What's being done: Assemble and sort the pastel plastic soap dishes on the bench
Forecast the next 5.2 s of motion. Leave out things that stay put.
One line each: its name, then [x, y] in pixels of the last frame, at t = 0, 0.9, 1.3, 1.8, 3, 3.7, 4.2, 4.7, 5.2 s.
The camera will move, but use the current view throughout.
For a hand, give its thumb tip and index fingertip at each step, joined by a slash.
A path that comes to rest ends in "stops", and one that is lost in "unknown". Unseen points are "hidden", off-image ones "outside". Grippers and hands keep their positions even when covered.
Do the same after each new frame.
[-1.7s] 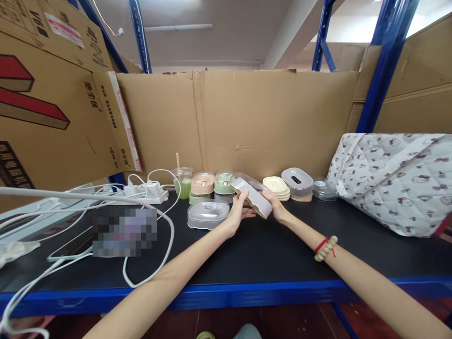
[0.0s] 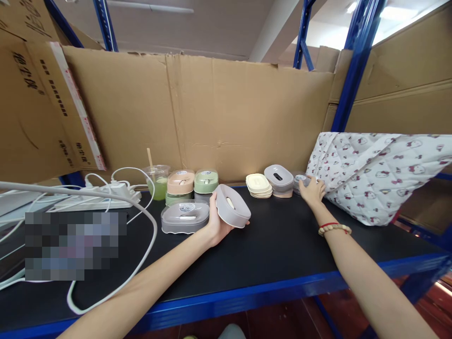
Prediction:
gray slotted soap dish shell: [232, 206] [232, 196] [233, 195] [235, 197] [240, 181] [281, 172] stops
cream soap dish tray: hidden [238, 209] [240, 208] [242, 210] [232, 201] [232, 203] [232, 202] [228, 192] [252, 178]
left hand: [218, 192]/[238, 198] [223, 191]/[237, 196] [225, 191]/[234, 196] [226, 191]/[236, 199] [219, 190]/[235, 196] [218, 190]/[234, 198] [219, 190]/[235, 199] [208, 183]/[226, 188] [246, 219]/[247, 215]

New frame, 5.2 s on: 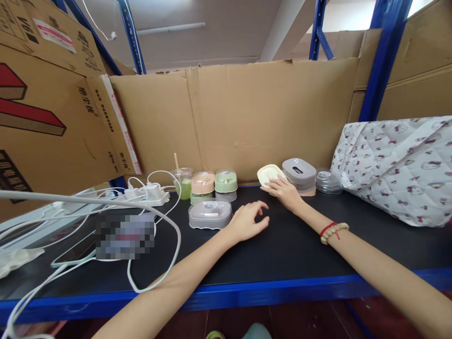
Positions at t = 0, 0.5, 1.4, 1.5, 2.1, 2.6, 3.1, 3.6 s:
gray slotted soap dish shell: [210, 218] [210, 218] [253, 216] [254, 215] [262, 212] [275, 220] [259, 207] [259, 202]
clear soap dish lid: [210, 208] [210, 208] [254, 205] [255, 204] [308, 153] [323, 175] stops
left hand: [267, 216]/[268, 212] [243, 199]/[241, 196] [251, 198]/[246, 200] [253, 202]/[248, 198] [262, 212]/[247, 193] [272, 236]/[261, 198] [262, 210]/[243, 190] [258, 205]/[243, 190]
right hand: [271, 190]/[258, 190] [267, 190]/[260, 180] [250, 220]/[243, 198] [252, 218]/[245, 197] [297, 168]/[312, 154] [319, 176]/[327, 171] [262, 196]/[257, 190] [263, 209]/[254, 198]

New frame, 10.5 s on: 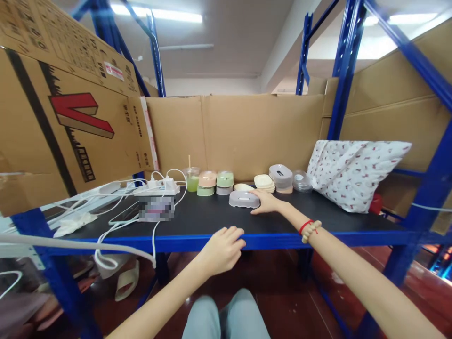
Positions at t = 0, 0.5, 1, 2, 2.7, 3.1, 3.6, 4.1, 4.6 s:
gray slotted soap dish shell: [244, 200] [243, 201] [240, 194] [280, 166] [275, 168] stops
cream soap dish tray: hidden hidden hidden [237, 190] [234, 181] [259, 177] stops
left hand: [239, 246]/[243, 248] [242, 206]/[242, 194] [236, 188]/[227, 183] [231, 184]/[238, 191] [221, 179]/[234, 185] [226, 182]/[239, 190] [232, 190]/[235, 192] [223, 190]/[227, 181] [222, 185]/[222, 185]
right hand: [251, 215]/[245, 193] [246, 205]/[240, 192] [244, 185]/[239, 189] [273, 170]/[277, 170] [243, 187]/[234, 178] [259, 185]/[253, 180] [248, 197]/[244, 196] [244, 196]/[239, 190] [239, 193]/[237, 187]

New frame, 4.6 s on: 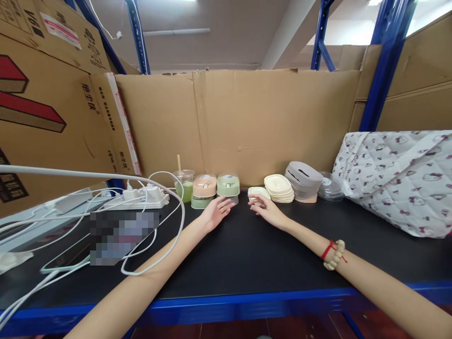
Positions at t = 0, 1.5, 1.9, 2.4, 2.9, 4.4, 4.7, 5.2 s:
green slotted soap dish shell: [228, 188] [241, 210] [245, 215] [240, 214] [239, 214] [262, 179] [285, 165] [309, 169]
clear soap dish lid: [228, 180] [247, 201] [249, 199] [326, 159] [328, 183] [332, 184] stops
left hand: [225, 197]/[226, 198] [235, 193]/[247, 203] [231, 191]/[247, 202] [226, 191]/[238, 202] [227, 191]/[239, 202] [232, 189]/[249, 210] stops
right hand: [250, 207]/[246, 198] [247, 210]/[243, 197] [250, 206]/[244, 194] [313, 170]/[331, 159] [323, 183]/[327, 178] [261, 195]/[262, 184] [280, 181]/[287, 172] [305, 178]/[314, 167]

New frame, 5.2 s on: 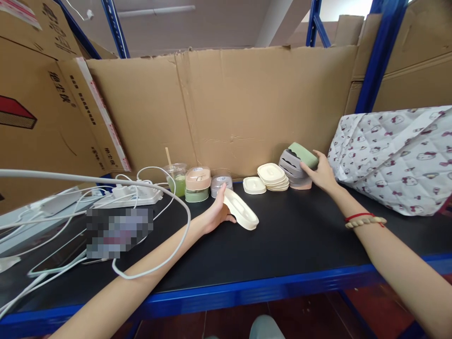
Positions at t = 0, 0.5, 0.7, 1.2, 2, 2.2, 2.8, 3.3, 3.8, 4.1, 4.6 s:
green slotted soap dish shell: [303, 155] [313, 158] [310, 156] [318, 156] [300, 155] [296, 154] [299, 156] stops
cream soap dish tray: [240, 209] [239, 199] [240, 199] [240, 204] [241, 206] [241, 205] [239, 196] [237, 189] [270, 172] [267, 175] [259, 171]
gray soap dish with clear lid: [221, 185] [221, 185] [221, 185] [221, 185] [221, 185] [221, 185] [221, 185] [221, 185] [221, 185] [219, 187] [223, 200]
left hand: [227, 182]/[242, 202] [221, 180]/[237, 195] [222, 179]/[237, 196] [222, 180]/[238, 201] [224, 180]/[240, 202] [224, 180]/[240, 202] [216, 182]/[236, 196] [216, 182]/[234, 190] [240, 199]/[240, 196] [228, 202]/[228, 187] [234, 205]/[234, 189]
right hand: [299, 164]/[308, 153] [281, 168]/[287, 154] [298, 163]/[309, 152] [311, 159]/[315, 159] [299, 160]/[300, 154] [298, 161]/[298, 156] [292, 161]/[298, 153] [252, 195]/[237, 192] [263, 188]/[259, 173] [262, 188]/[259, 174] [269, 181]/[257, 173]

